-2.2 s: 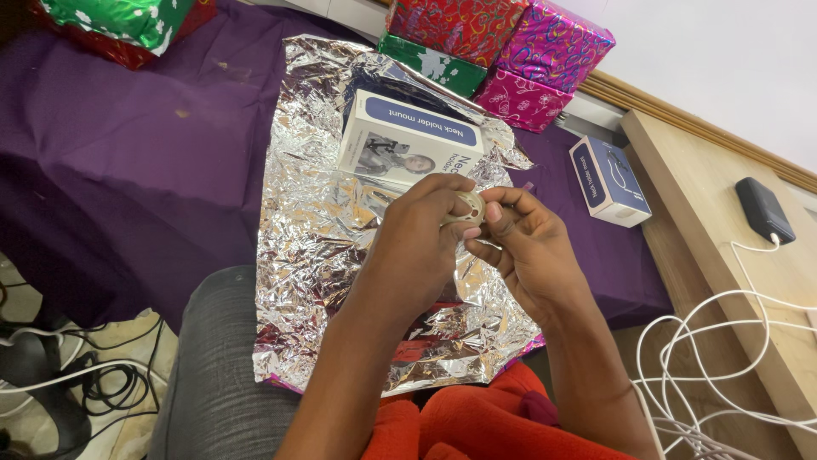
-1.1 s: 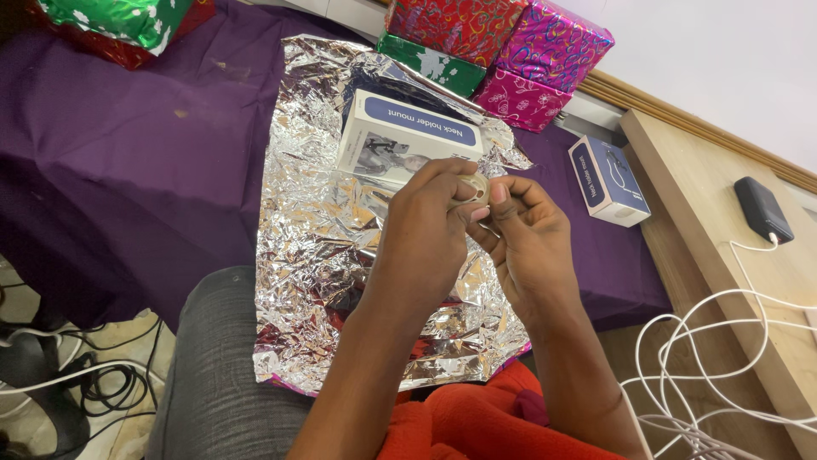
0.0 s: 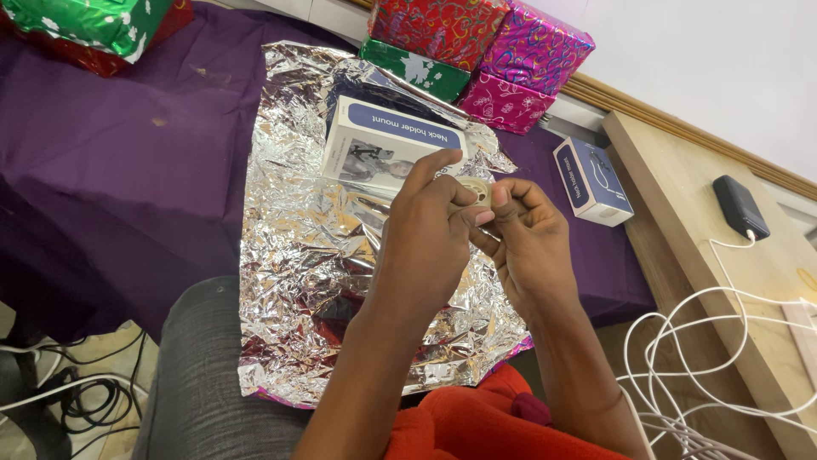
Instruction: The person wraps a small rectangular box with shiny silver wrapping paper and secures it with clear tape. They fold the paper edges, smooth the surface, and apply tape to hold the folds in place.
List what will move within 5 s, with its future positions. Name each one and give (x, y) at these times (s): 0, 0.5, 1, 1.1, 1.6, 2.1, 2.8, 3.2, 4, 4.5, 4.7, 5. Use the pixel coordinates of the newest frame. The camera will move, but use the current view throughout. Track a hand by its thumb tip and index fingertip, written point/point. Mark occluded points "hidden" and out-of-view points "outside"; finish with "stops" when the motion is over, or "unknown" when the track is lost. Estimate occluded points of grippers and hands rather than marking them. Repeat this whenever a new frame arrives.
small roll of clear tape: (475, 195) (478, 193) (486, 185) (488, 181) (508, 134) (553, 60) (538, 53) (531, 49) (540, 8) (544, 6) outside outside
left hand: (481, 209)/(465, 208) (485, 206)/(469, 206) (494, 193)/(484, 177) (490, 188)/(484, 166) (521, 136)/(505, 129) (590, 47)/(546, 61) (558, 39)/(524, 68) (563, 42)/(524, 58) outside/(543, 9) outside outside outside
right hand: (502, 189)/(491, 192) (507, 186)/(495, 189) (514, 179)/(502, 181) (513, 174)/(503, 178) (537, 121)/(521, 132) (581, 56)/(554, 80) (560, 36)/(544, 64) (546, 33)/(535, 60) outside/(540, 21) outside/(547, 20) outside/(544, 10) outside

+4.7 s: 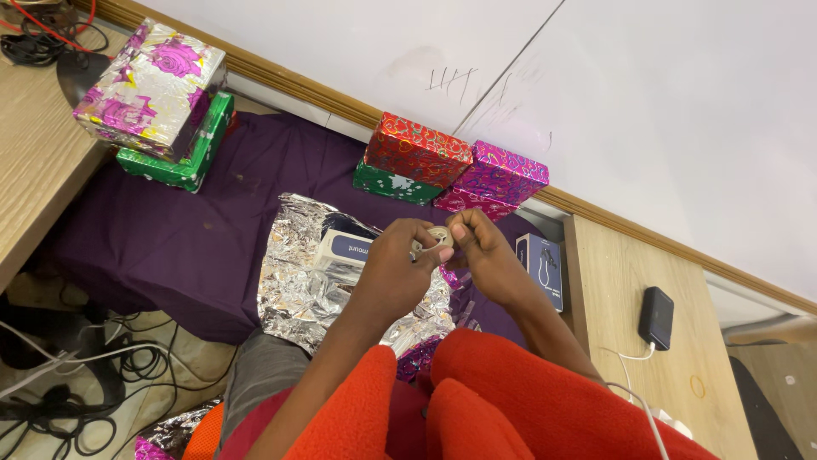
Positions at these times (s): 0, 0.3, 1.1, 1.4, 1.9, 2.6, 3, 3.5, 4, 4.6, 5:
small roll of clear tape: (437, 240) (431, 235) (437, 234) (434, 230) (434, 234) (425, 250) (410, 259) (401, 258) (424, 238) (425, 247) (433, 253)
left hand: (448, 251)/(431, 248) (440, 244)/(427, 244) (447, 244)/(430, 243) (446, 243)/(427, 240) (449, 243)/(430, 241) (445, 255)/(419, 263) (441, 249)/(427, 262) (427, 242)/(422, 265) (431, 240)/(424, 238) (433, 255)/(429, 247) (441, 263)/(431, 256)
right hand: (455, 225)/(447, 231) (452, 224)/(443, 225) (463, 220)/(451, 216) (455, 224)/(444, 224) (455, 221)/(446, 227) (464, 236)/(458, 242) (459, 233)/(464, 236) (478, 220)/(478, 225) (447, 226)/(453, 207) (448, 232)/(444, 223) (453, 235)/(453, 228)

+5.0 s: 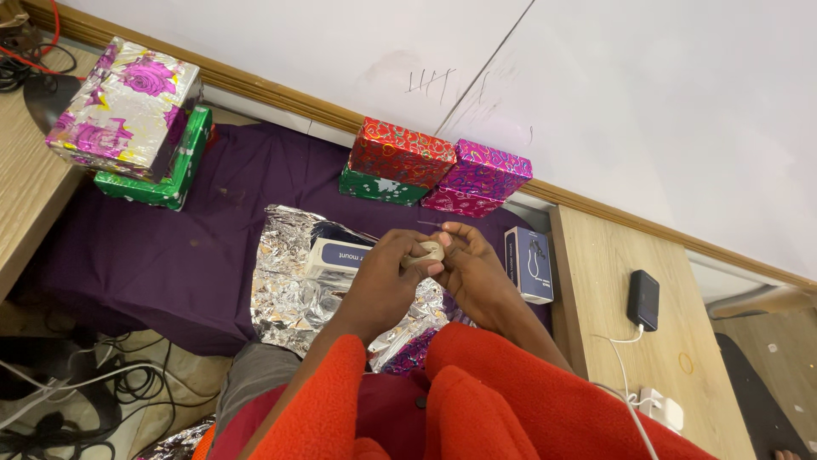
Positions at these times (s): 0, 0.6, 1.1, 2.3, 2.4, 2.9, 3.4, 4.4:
small roll of clear tape: (426, 253) (414, 257) (425, 265) (409, 292) (405, 298) (404, 296) (398, 311) (407, 315)
left hand: (435, 263)/(424, 257) (425, 270)/(411, 260) (438, 279)/(424, 270) (421, 309)/(411, 300) (420, 312)/(407, 303) (411, 311)/(405, 297) (404, 331)/(394, 320) (415, 331)/(407, 325)
right hand: (445, 234)/(445, 227) (432, 238)/(435, 225) (444, 246)/(447, 237) (422, 267)/(424, 258) (420, 273)/(423, 264) (419, 275)/(424, 267) (415, 292)/(420, 283) (425, 297)/(434, 291)

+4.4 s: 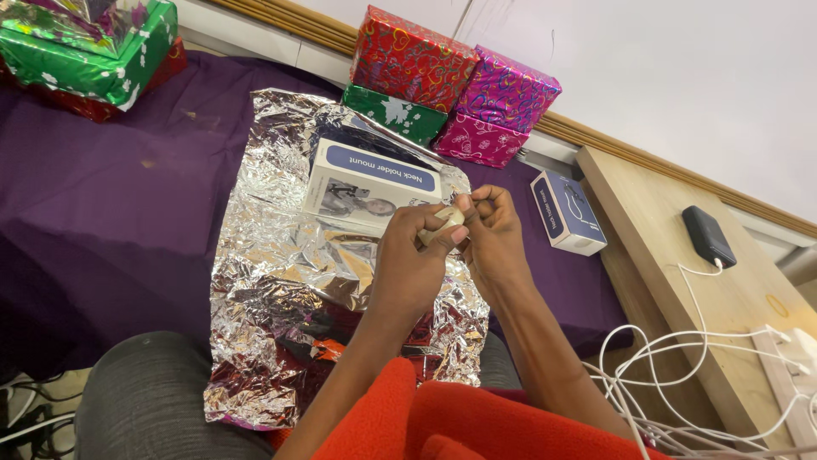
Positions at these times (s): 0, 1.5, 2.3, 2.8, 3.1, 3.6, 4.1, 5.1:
small roll of clear tape: (444, 222) (449, 223) (463, 177) (493, 121) (532, 66) (499, 4) outside (492, 37)
left hand: (463, 230)/(448, 229) (444, 227)/(454, 232) (461, 186)/(464, 196) (500, 101)/(503, 128) (552, 33)/(546, 72) outside/(513, 10) outside (522, 14)/(507, 13)
right hand: (466, 196)/(475, 193) (468, 215)/(475, 205) (480, 181)/(492, 159) (508, 121)/(510, 103) (552, 68)/(539, 67) outside outside (503, 19)/(464, 33)

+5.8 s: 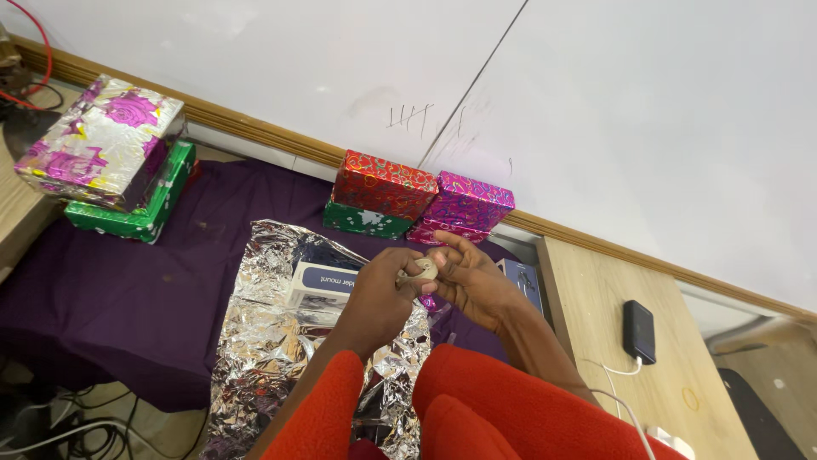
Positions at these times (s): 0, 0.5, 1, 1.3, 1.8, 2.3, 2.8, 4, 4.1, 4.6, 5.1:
small roll of clear tape: (421, 270) (400, 286) (396, 292) (400, 291) (440, 295) (439, 303) (408, 303) (427, 259) (417, 245) (443, 221) (428, 208)
left hand: (430, 285)/(416, 274) (381, 309)/(400, 294) (370, 310)/(398, 300) (371, 308)/(409, 291) (413, 317)/(447, 297) (417, 328)/(452, 304) (379, 322)/(415, 308) (407, 281)/(424, 262) (416, 265)/(417, 256) (451, 236)/(440, 224) (438, 224)/(427, 213)
right hand: (440, 256)/(437, 236) (419, 275)/(405, 269) (418, 282)/(428, 260) (422, 278)/(421, 263) (456, 282)/(450, 268) (446, 283)/(435, 267) (428, 286)/(429, 268) (448, 235)/(450, 220) (454, 225)/(452, 221) (474, 221)/(466, 224) (483, 215)/(483, 250)

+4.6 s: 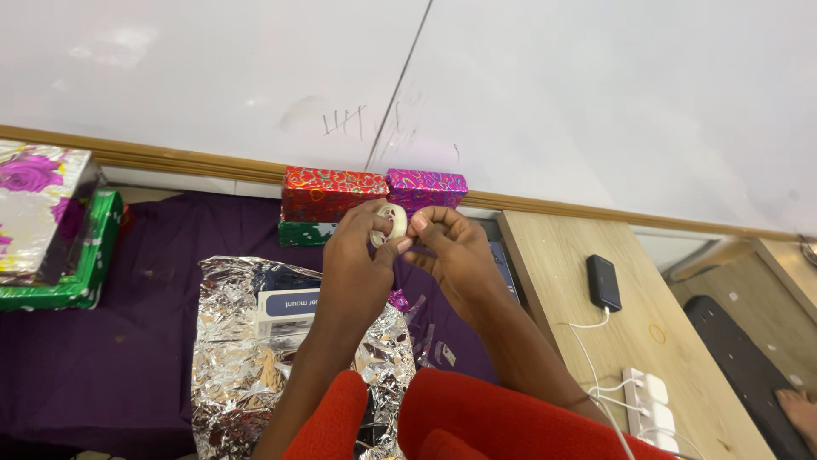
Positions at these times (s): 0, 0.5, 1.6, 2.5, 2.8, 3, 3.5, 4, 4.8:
small roll of clear tape: (391, 224) (374, 212) (291, 275) (349, 283) (351, 273) (341, 263) (315, 254) (310, 262) (289, 260)
left hand: (402, 237)/(388, 227) (387, 227)/(373, 217) (316, 284)/(293, 282) (356, 307)/(345, 279) (350, 296)/(352, 275) (342, 286)/(341, 267) (308, 271)/(307, 255) (307, 281)/(303, 266) (293, 280)/(291, 271)
right hand: (423, 217)/(416, 221) (431, 209)/(437, 245) (349, 307)/(342, 311) (370, 296)/(362, 288) (371, 245)/(360, 251) (361, 238)/(354, 245) (333, 230)/(330, 238) (328, 240)/(326, 245) (303, 252)/(300, 256)

